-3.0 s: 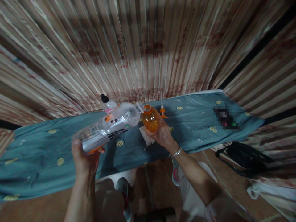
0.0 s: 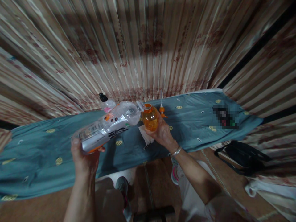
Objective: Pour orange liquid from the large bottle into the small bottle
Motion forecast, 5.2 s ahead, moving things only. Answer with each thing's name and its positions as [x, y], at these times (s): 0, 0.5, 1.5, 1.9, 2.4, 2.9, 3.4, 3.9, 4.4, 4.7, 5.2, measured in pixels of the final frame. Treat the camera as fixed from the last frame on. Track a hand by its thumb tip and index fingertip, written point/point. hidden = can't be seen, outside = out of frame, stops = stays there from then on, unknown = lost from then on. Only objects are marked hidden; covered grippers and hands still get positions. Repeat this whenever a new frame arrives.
large clear plastic bottle: [108, 126] [111, 127] [120, 123] [122, 122] [122, 122] [124, 122] [124, 124] [124, 124] [121, 124] [118, 124] [115, 126]
left hand: [79, 137]/[89, 130] [81, 136]/[92, 128] [96, 130]/[103, 127] [99, 130]/[105, 127] [103, 132]/[104, 128] [106, 134]/[107, 130] [106, 135]/[106, 131] [104, 134]/[106, 129] [102, 134]/[103, 130] [98, 134]/[98, 131] [94, 136]/[95, 132]

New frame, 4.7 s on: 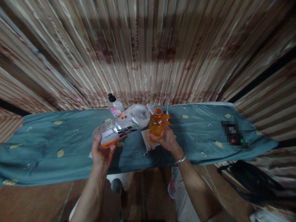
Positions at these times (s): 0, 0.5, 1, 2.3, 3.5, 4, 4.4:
large clear plastic bottle: [123, 126] [120, 127] [120, 127] [120, 125] [115, 125] stops
left hand: [103, 133]/[103, 130] [100, 134]/[100, 131] [99, 135]/[100, 129] [101, 137]/[99, 131] [96, 137]/[93, 133] stops

